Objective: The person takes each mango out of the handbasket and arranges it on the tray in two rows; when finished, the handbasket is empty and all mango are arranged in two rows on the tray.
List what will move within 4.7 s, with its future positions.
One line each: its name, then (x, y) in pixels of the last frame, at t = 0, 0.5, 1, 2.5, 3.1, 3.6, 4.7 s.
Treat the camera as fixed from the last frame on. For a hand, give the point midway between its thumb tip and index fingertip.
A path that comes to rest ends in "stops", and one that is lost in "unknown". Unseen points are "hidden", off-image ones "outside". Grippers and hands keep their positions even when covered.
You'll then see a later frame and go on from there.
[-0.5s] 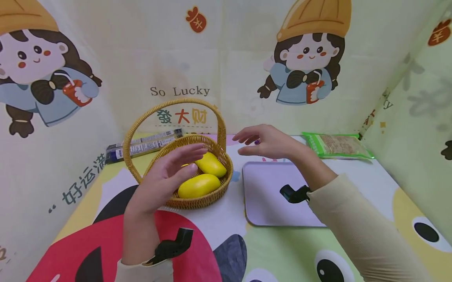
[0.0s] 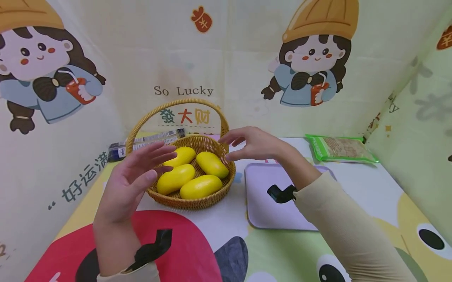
yellow mango: (201, 187) (201, 187) (201, 187) (203, 186) (201, 188) (202, 187) (205, 168)
left hand: (158, 157) (116, 153) (105, 158) (151, 181) stops
right hand: (221, 152) (211, 153) (201, 158) (192, 184) (193, 188) (192, 190) (196, 165)

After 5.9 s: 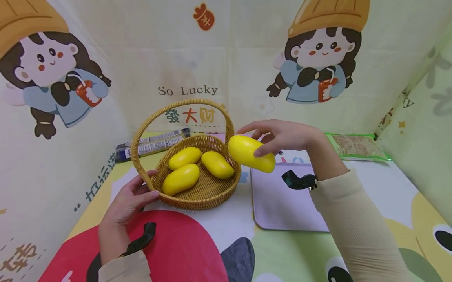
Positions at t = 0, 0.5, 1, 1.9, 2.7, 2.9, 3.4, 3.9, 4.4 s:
yellow mango: (251, 154) (264, 156) (267, 159) (267, 177) stops
right hand: (246, 145) (260, 148) (265, 150) (265, 169) (265, 170) (266, 169) (266, 168) stops

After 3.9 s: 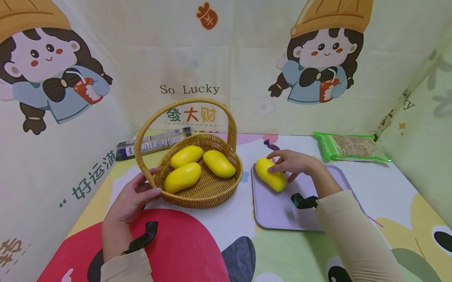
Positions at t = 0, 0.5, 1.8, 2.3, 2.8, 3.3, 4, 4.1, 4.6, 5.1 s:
right hand: (268, 167) (268, 165) (255, 147) (242, 145) (223, 150) (206, 154) (204, 154) (204, 154) (204, 156) (206, 162)

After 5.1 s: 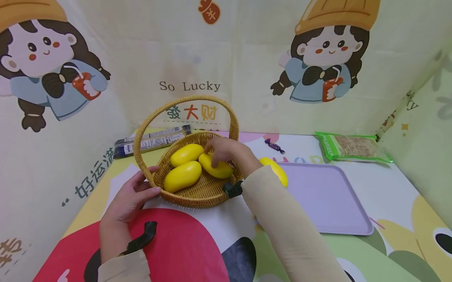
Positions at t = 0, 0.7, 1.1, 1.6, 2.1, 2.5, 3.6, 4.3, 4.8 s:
yellow mango: (215, 166) (215, 166) (214, 165) (214, 165) (214, 159) (218, 157) (238, 156) (263, 176) (273, 188)
right hand: (207, 161) (207, 163) (205, 162) (205, 161) (205, 155) (207, 153) (232, 151) (257, 173) (268, 184)

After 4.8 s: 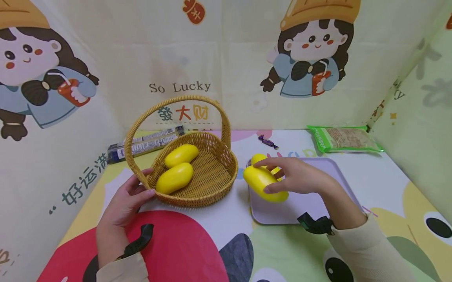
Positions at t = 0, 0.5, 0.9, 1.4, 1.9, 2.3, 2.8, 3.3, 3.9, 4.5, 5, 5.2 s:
yellow mango: (266, 184) (267, 200) (267, 194) (267, 196) (266, 197) (267, 198) (268, 200) (270, 199) (269, 199) stops
right hand: (261, 180) (267, 187) (267, 193) (268, 194) (267, 193) (266, 193) (268, 196) (272, 193) (270, 195) (272, 194) (273, 188) (271, 181)

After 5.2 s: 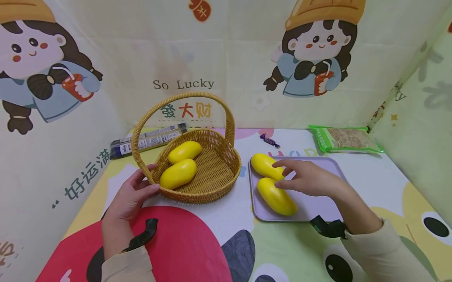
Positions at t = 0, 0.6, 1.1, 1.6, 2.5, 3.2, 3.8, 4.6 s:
right hand: (275, 178) (255, 160) (233, 153) (214, 150) (188, 158) (172, 167) (177, 176) (179, 170)

